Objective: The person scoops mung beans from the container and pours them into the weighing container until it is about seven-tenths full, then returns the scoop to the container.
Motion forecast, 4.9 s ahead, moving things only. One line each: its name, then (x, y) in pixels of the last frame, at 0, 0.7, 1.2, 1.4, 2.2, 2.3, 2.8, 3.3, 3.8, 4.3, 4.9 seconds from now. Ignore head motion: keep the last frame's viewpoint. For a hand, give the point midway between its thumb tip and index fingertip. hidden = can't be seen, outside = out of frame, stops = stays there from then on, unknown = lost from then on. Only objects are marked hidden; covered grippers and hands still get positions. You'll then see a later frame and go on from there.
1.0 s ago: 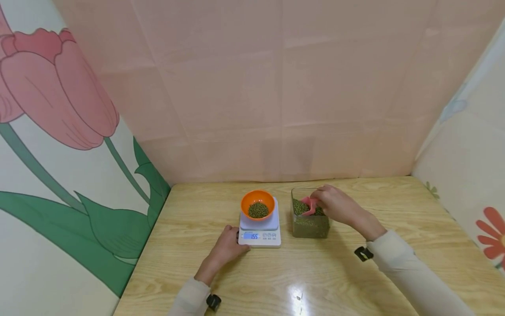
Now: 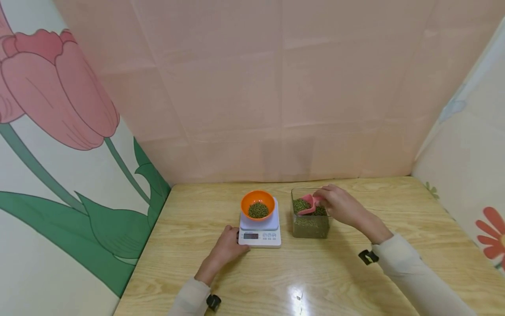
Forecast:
pink plastic scoop: (309, 204) (309, 203) (309, 203) (309, 203) (310, 201) (311, 200) (312, 198) (314, 196) (314, 195) (310, 191) (304, 189)
right hand: (326, 200) (328, 200) (329, 200) (329, 200) (331, 198) (331, 198) (333, 196) (334, 195) (335, 193) (332, 190) (325, 189)

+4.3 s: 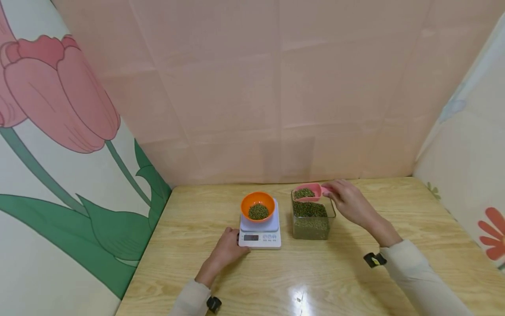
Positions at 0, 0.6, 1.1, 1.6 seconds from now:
pink plastic scoop: (310, 192) (304, 190) (294, 189) (289, 190)
right hand: (332, 191) (324, 190) (315, 188) (308, 188)

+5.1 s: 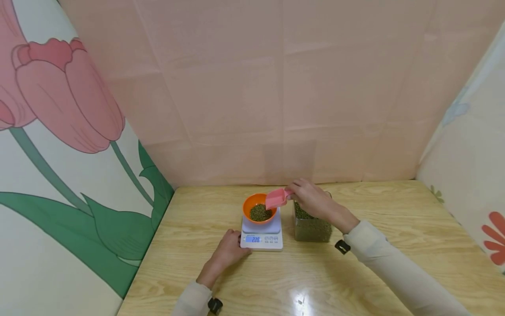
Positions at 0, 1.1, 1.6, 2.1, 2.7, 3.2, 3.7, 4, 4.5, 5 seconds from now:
pink plastic scoop: (278, 197) (282, 196) (289, 194) (299, 193) (308, 194) (317, 197) (323, 201) (323, 202) (322, 205) (321, 206)
right hand: (296, 195) (301, 193) (309, 192) (319, 191) (328, 193) (339, 195) (343, 199) (342, 200) (340, 202) (337, 204)

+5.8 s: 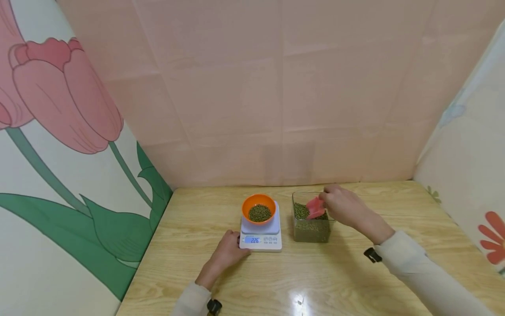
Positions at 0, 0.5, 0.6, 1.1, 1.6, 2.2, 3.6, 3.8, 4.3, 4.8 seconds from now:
right hand: (332, 205) (329, 206) (329, 207) (327, 206) (325, 207) (324, 207) (320, 208) stops

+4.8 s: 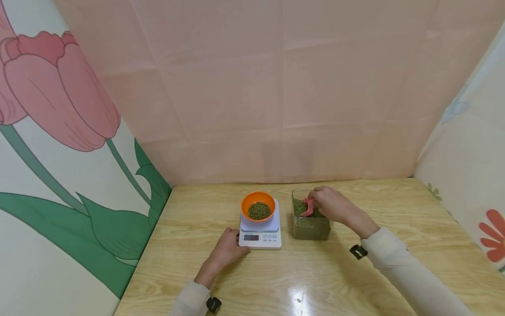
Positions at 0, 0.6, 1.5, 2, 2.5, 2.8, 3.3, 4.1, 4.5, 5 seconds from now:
right hand: (320, 203) (322, 202) (326, 199) (327, 199) (328, 199) (329, 200) (331, 200) (333, 197) stops

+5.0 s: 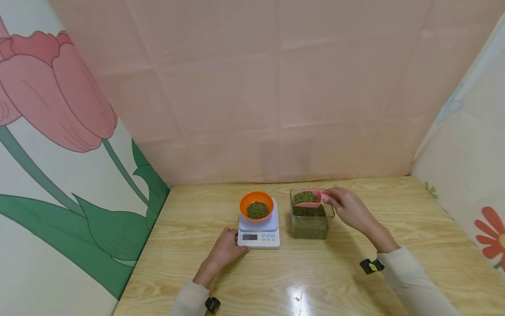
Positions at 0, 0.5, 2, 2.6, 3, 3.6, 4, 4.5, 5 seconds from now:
pink plastic scoop: (311, 198) (314, 197) (301, 190) (289, 188) (284, 189) (280, 191) (278, 193) stops
right hand: (333, 197) (336, 196) (322, 188) (310, 188) (304, 187) (300, 190) (298, 191) stops

